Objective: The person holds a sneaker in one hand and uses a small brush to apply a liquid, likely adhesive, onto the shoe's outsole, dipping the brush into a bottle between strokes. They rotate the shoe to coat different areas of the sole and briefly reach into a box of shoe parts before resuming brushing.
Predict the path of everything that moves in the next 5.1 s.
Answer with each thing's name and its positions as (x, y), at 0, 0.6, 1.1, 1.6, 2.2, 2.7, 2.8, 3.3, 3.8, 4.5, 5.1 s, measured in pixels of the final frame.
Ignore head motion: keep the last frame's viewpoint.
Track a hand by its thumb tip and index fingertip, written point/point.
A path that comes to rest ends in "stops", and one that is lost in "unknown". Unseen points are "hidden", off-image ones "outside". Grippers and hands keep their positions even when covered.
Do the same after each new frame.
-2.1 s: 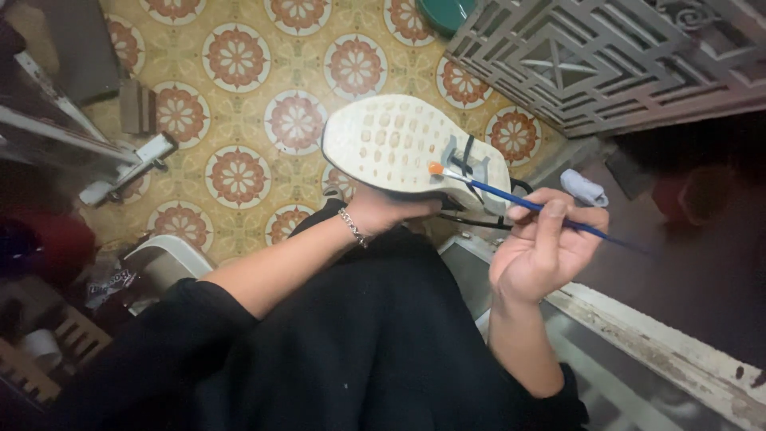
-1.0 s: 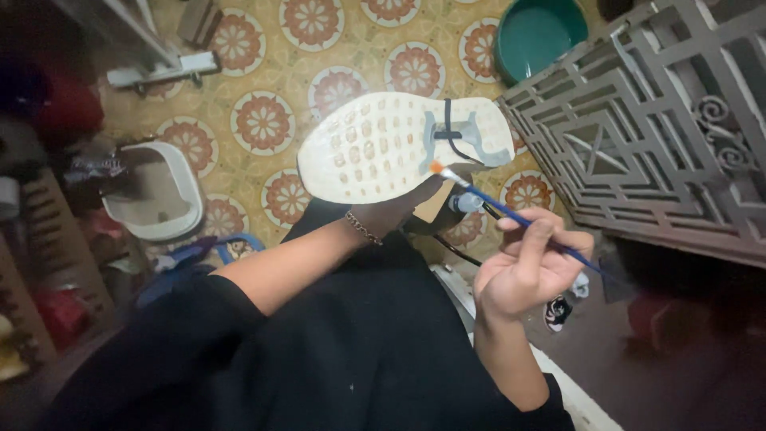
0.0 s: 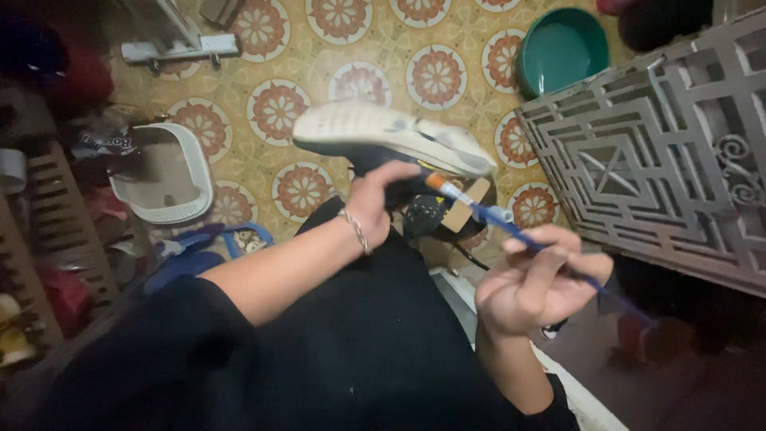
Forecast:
black sneaker with white sole: (393, 139) (387, 163) (413, 178) (445, 180) (448, 200) (395, 196) (398, 195) (380, 195) (404, 189) (404, 198) (399, 200)
blue paintbrush with orange bristles: (535, 248) (543, 203) (525, 190) (550, 212) (528, 229) (560, 196) (554, 171) (583, 220) (544, 244) (557, 234) (562, 243)
left hand: (410, 174)/(415, 172) (411, 212)/(410, 183) (421, 231)/(432, 197) (439, 234)/(443, 194) (433, 249)/(439, 218) (386, 246)/(408, 185) (384, 241)/(410, 189) (408, 222)/(406, 190) (431, 234)/(427, 191) (423, 254)/(422, 202) (419, 255)/(419, 203)
right hand: (561, 248)/(568, 255) (574, 216)/(567, 211) (559, 195)/(522, 185) (576, 206)/(551, 212) (549, 220)/(537, 227) (595, 197)/(574, 197) (586, 172)/(567, 175) (605, 218)/(599, 225) (530, 232)/(559, 242) (542, 216)/(569, 230) (539, 230)/(568, 243)

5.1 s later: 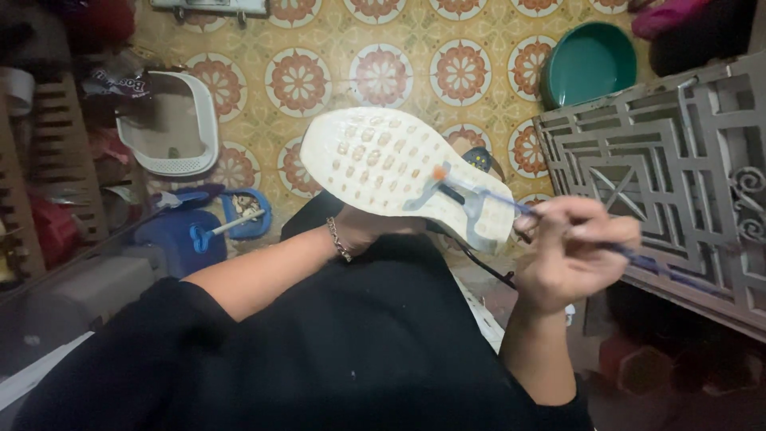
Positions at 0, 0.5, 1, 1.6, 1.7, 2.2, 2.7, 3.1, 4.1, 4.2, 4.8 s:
black sneaker with white sole: (407, 172) (402, 172) (398, 170) (398, 169) (401, 165) (403, 168) (403, 171) (402, 175) (353, 176) (346, 174) (335, 180)
blue paintbrush with orange bristles: (571, 230) (558, 266) (574, 258) (557, 256) (560, 237) (539, 254) (554, 188) (565, 203) (582, 244) (569, 241) (531, 219)
left hand: (418, 232)/(426, 179) (421, 218)/(429, 179) (419, 219)/(425, 174) (421, 217)/(427, 172) (420, 219)/(422, 165) (424, 222)/(426, 171) (423, 223)/(429, 179) (421, 219)/(430, 182) (361, 222)/(375, 205) (357, 224)/(369, 205) (354, 233)/(372, 228)
right hand: (549, 214)/(578, 231) (544, 244)/(575, 254) (554, 237)/(582, 250) (539, 228)/(569, 240) (532, 217)/(561, 232) (517, 226)/(548, 238) (545, 169)/(570, 183) (550, 179)/(575, 197) (576, 231)/(584, 238) (561, 228)/(566, 235) (524, 210)/(529, 217)

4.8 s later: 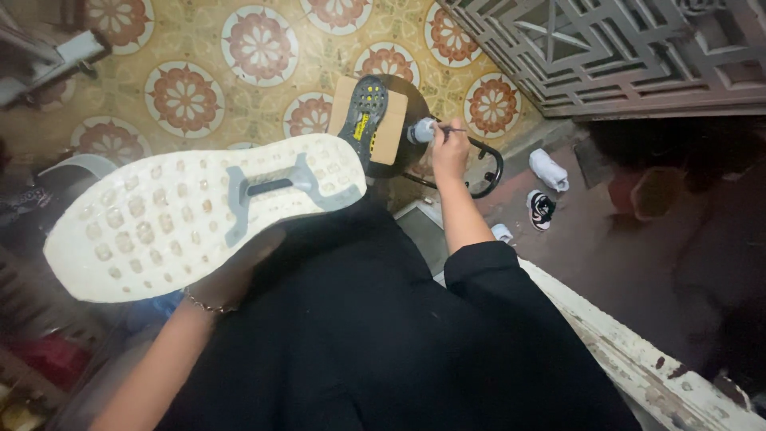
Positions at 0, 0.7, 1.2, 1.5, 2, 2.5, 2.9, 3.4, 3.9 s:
black sneaker with white sole: (211, 211) (228, 198) (289, 171) (305, 171) (289, 172) (288, 173) (291, 171) (279, 172) (271, 176)
blue paintbrush with orange bristles: (446, 129) (490, 141) (528, 155) (428, 191) (450, 187) (433, 177) (408, 174) (427, 160) (439, 152)
left hand: (265, 249)/(281, 233) (290, 239)/(291, 215) (328, 200)/(310, 165) (326, 214)/(323, 181) (311, 213)/(306, 180) (284, 208)/(278, 178) (269, 212)/(261, 185) stops
right hand: (435, 124)/(443, 128) (483, 131)/(492, 137) (547, 146)/(557, 161) (417, 182)/(452, 184) (424, 169)/(462, 178) (408, 156)/(443, 164) (381, 156)/(423, 157) (407, 141)/(439, 151) (428, 139)/(456, 150)

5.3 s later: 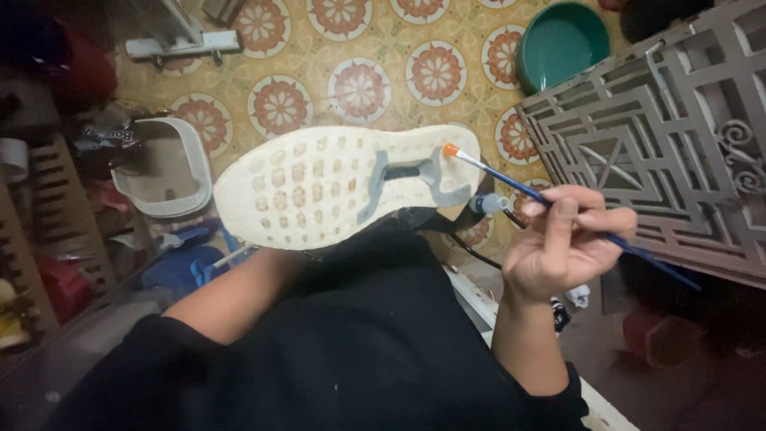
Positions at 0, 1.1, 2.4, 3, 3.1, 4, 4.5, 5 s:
black sneaker with white sole: (349, 183) (330, 192) (335, 172) (331, 176) (333, 179) (347, 177) (344, 187) (291, 171)
blue paintbrush with orange bristles: (569, 217) (573, 204) (558, 221) (534, 250) (499, 256) (473, 221) (512, 219) (569, 226)
left hand: (340, 217)/(343, 197) (340, 211)/(342, 192) (317, 206)/(317, 189) (300, 202)/(300, 187) (297, 201)/(297, 187) (278, 203)/(278, 190) (276, 199)/(277, 184) (329, 216)/(334, 205)
right hand: (560, 198)/(576, 219) (566, 188)/(584, 204) (558, 202)/(583, 217) (514, 232)/(536, 245) (495, 240)/(521, 248) (473, 213)/(501, 220) (501, 199)/(522, 216) (563, 210)/(574, 218)

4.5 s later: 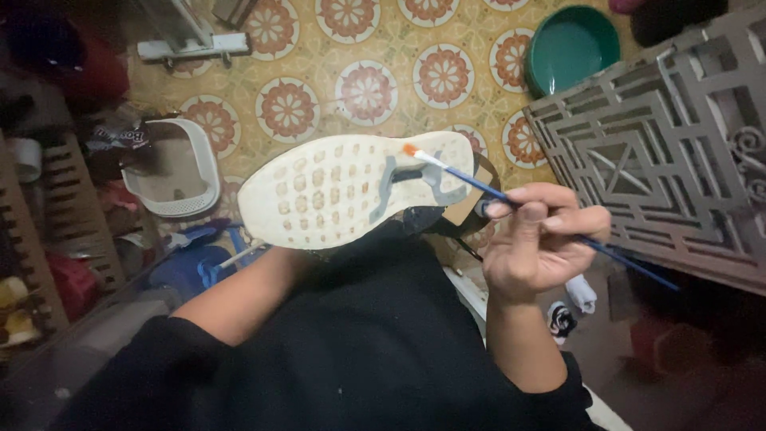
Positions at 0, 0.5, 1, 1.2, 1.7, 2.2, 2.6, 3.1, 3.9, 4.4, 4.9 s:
black sneaker with white sole: (358, 186) (305, 169) (319, 183) (315, 188) (317, 194) (370, 187) (409, 176) hidden hidden hidden hidden
blue paintbrush with orange bristles: (539, 218) (583, 225) (540, 206) (528, 198) (553, 212) (582, 242) (626, 256) (632, 260) (630, 238) (603, 233) (621, 251)
left hand: (289, 198)/(291, 183) (342, 215)/(347, 204) (352, 233)/(358, 226) (349, 240)/(357, 233) (371, 238)/(380, 223) (434, 224)/(443, 198) (443, 220)/(453, 183) unknown
right hand: (528, 198)/(549, 216) (578, 209)/(589, 217) (533, 201)/(537, 203) (521, 196)/(527, 196) (542, 202)/(547, 206) (581, 231)/(590, 239) (660, 260)/(662, 273) (646, 256)/(650, 270) (640, 226)/(643, 248) (615, 219)/(622, 234) (625, 241)/(635, 255)

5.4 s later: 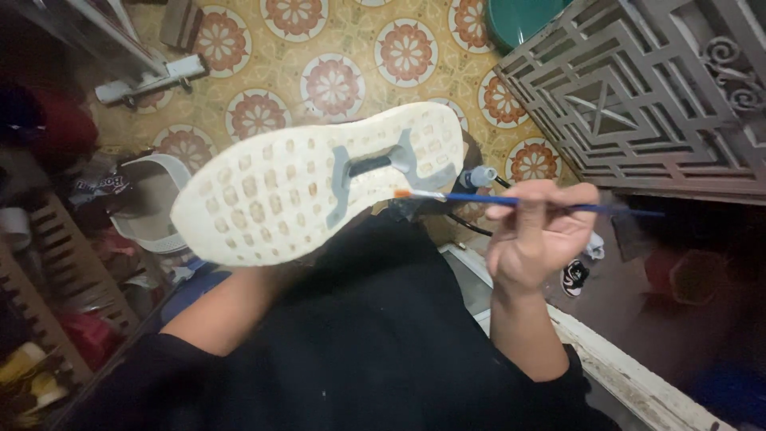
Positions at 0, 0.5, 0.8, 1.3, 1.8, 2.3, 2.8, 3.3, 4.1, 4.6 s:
black sneaker with white sole: hidden hidden hidden hidden hidden hidden hidden (338, 184) (318, 198) (297, 188)
blue paintbrush with orange bristles: (529, 204) (532, 196) (526, 196) (537, 181) (497, 160) (524, 171) (543, 196) (608, 228) (607, 215) (604, 206)
right hand: (540, 197)/(552, 202) (530, 184)/(553, 190) (538, 187)/(561, 195) (529, 171)/(537, 175) (488, 156)/(493, 158) (515, 162)/(522, 168) (539, 183)/(545, 191) (642, 228)/(645, 236) (629, 202)/(635, 219) (627, 193)/(631, 207)

